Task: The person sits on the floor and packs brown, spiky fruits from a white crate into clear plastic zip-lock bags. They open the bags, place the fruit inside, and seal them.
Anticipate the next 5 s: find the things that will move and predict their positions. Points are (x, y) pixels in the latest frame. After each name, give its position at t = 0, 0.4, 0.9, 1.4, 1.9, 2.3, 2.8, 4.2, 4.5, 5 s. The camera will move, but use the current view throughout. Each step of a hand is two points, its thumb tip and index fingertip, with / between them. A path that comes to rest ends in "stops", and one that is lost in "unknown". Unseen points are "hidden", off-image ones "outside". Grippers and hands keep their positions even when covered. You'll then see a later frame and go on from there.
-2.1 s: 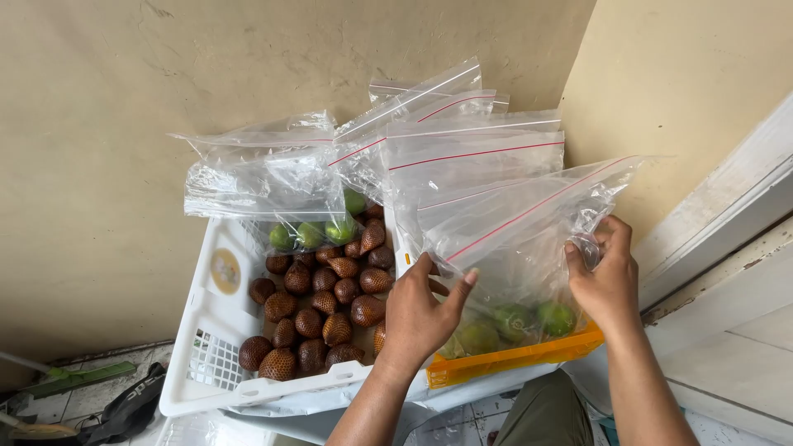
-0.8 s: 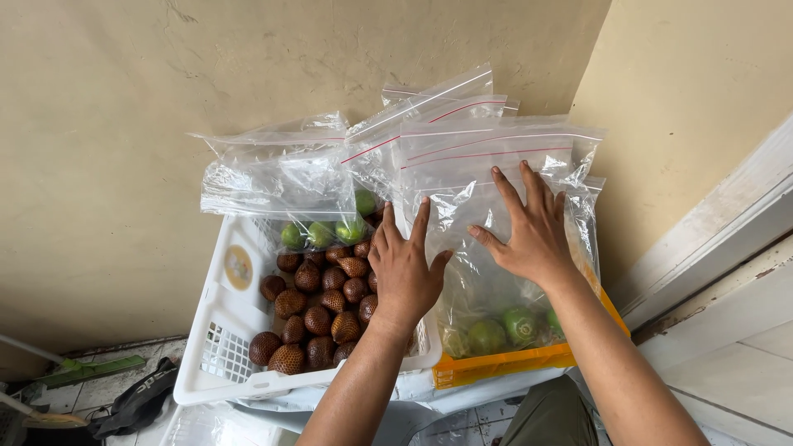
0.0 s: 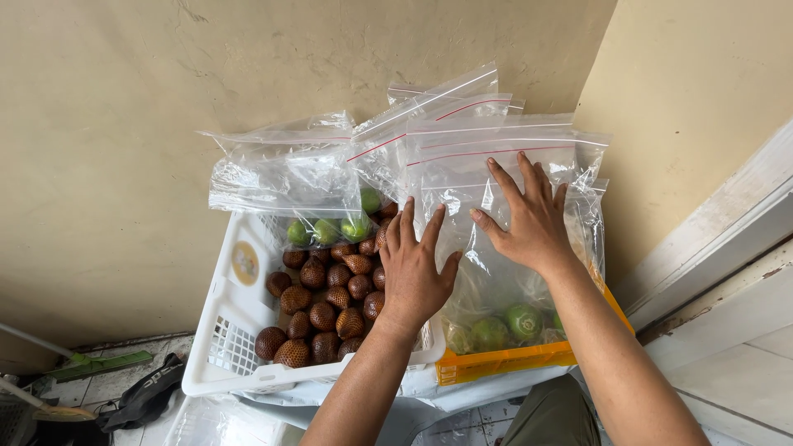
left hand: (458, 258)/(440, 208) (474, 266)/(444, 209) (468, 315)/(442, 213) (450, 259)/(427, 184) (475, 271)/(429, 198) (459, 285)/(435, 201) (489, 277)/(483, 226) (461, 249)/(442, 198) (419, 233)/(404, 208) (307, 246)/(275, 242)
right hand: (470, 213)/(490, 162) (487, 227)/(511, 175) (490, 318)/(500, 223) (469, 266)/(484, 192) (505, 267)/(539, 192) (484, 274)/(516, 180) (516, 286)/(525, 228) (493, 208)/(507, 170) (421, 231)/(416, 223) (343, 216)/(364, 182)

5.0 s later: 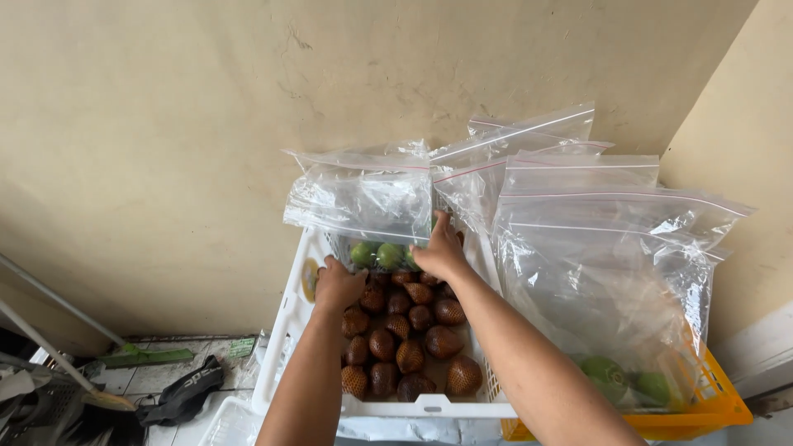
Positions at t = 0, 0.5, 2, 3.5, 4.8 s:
clear red-striped zip bag of three green citrus: (368, 213) (376, 222) (386, 245) (382, 247) (399, 208)
left hand: (367, 270)/(335, 263) (360, 262)/(334, 241) (299, 213)/(308, 241) (342, 269)/(339, 268) (334, 223)/(343, 239)
right hand: (413, 246)/(435, 214) (407, 267)/(424, 243) (454, 200)/(445, 237) (438, 263)/(433, 202) (467, 208)/(473, 189)

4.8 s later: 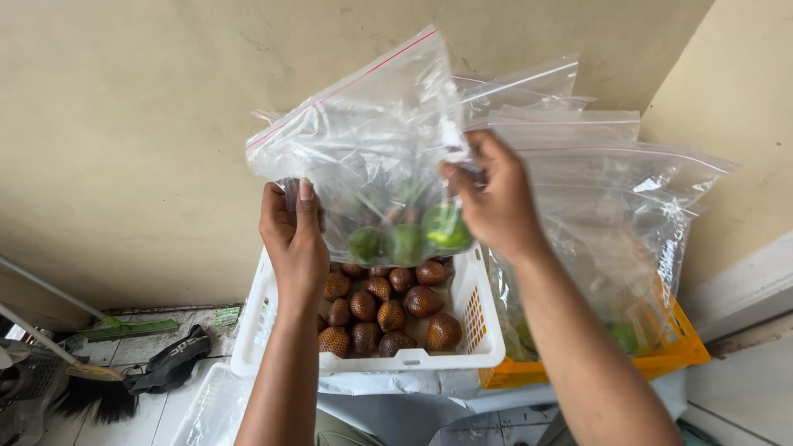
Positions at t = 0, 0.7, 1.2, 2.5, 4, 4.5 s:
clear red-striped zip bag of three green citrus: (372, 167) (576, 240) (588, 229) (578, 274) (591, 260) (591, 260)
left hand: (304, 184)/(314, 200) (518, 274)/(497, 256) (527, 272)/(519, 255) (546, 292)/(510, 210) (460, 224)/(446, 212) (363, 200)/(356, 195)
right hand: (443, 166)/(449, 146) (633, 271)/(654, 285) (542, 335)/(557, 280) (565, 229)/(574, 214) (500, 233)/(510, 192) (363, 198)/(376, 181)

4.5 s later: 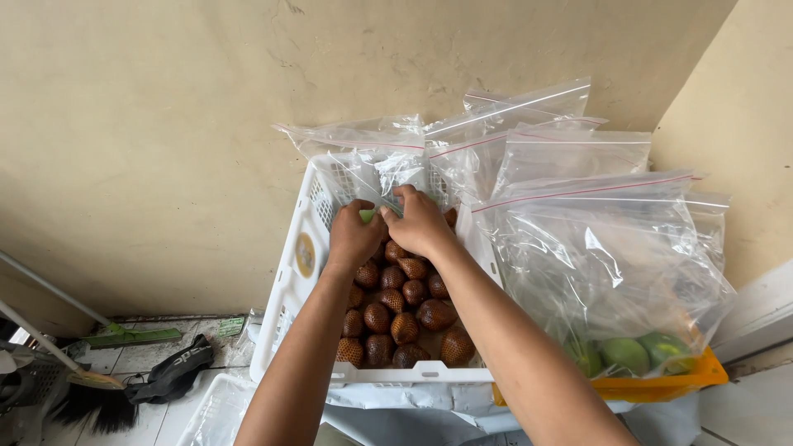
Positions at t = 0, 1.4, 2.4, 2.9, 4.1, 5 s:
clear zip bag of large green citrus: (369, 171) (365, 178) (375, 208) (373, 220) (353, 178) (589, 240)
left hand: (379, 213)/(372, 208) (362, 215)/(328, 204) (333, 198)/(340, 216) (342, 204)/(318, 217) (331, 204)/(315, 187) (527, 258)/(497, 223)
right hand: (382, 210)/(394, 194) (418, 177)/(418, 179) (418, 197)/(432, 190) (415, 212)/(434, 202) (396, 195)/(399, 172) (659, 268)/(647, 246)

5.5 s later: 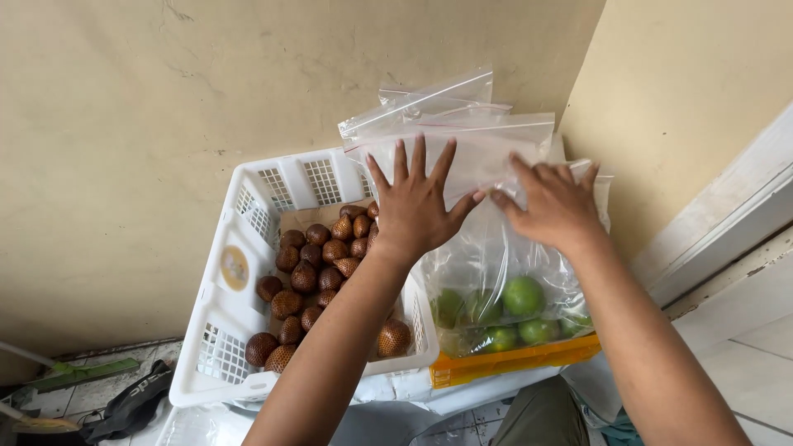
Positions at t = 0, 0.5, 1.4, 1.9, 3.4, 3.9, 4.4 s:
clear zip bag of large green citrus: (489, 229) (497, 249) (492, 255) (503, 247) (502, 247) (514, 249) (504, 231)
folded bundle of empty zip bags: hidden hidden (541, 142) (541, 142) (533, 145) (539, 124) (611, 10)
left hand: (482, 194)/(453, 142) (473, 197)/(449, 180) (488, 185)/(481, 172) (526, 152)/(523, 129) (504, 166)/(499, 161) (509, 166)/(501, 134) (558, 112)/(525, 81)
right hand: (495, 194)/(512, 156) (489, 206)/(509, 210) (498, 156)/(505, 162) (510, 175)/(516, 176) (508, 148)/(525, 144) (541, 126)/(541, 117) (602, 22)/outside

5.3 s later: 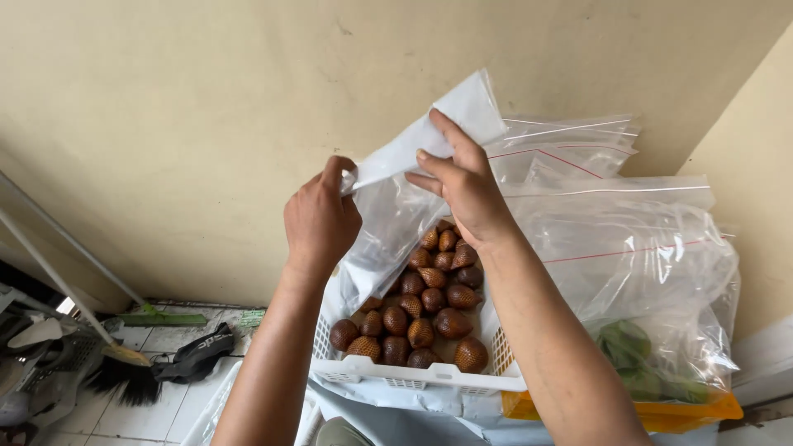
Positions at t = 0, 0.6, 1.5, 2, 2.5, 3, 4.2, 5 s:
folded bundle of empty zip bags: (403, 173) (370, 274) (379, 287) (385, 312) (386, 314) (383, 313) (389, 306) (391, 309)
left hand: (338, 197)/(350, 170) (326, 252)/(354, 236) (337, 273)/(362, 260) (337, 323)/(351, 298) (361, 333)/(365, 314) (343, 329)/(350, 324) (369, 314)/(364, 235) (379, 268)/(376, 252)
right hand: (418, 153)/(434, 110) (426, 273)/(429, 268) (385, 304)/(384, 251) (413, 308)/(406, 295) (410, 348)/(401, 319) (410, 337)/(414, 325) (400, 306)/(397, 315) (399, 317)/(387, 297)

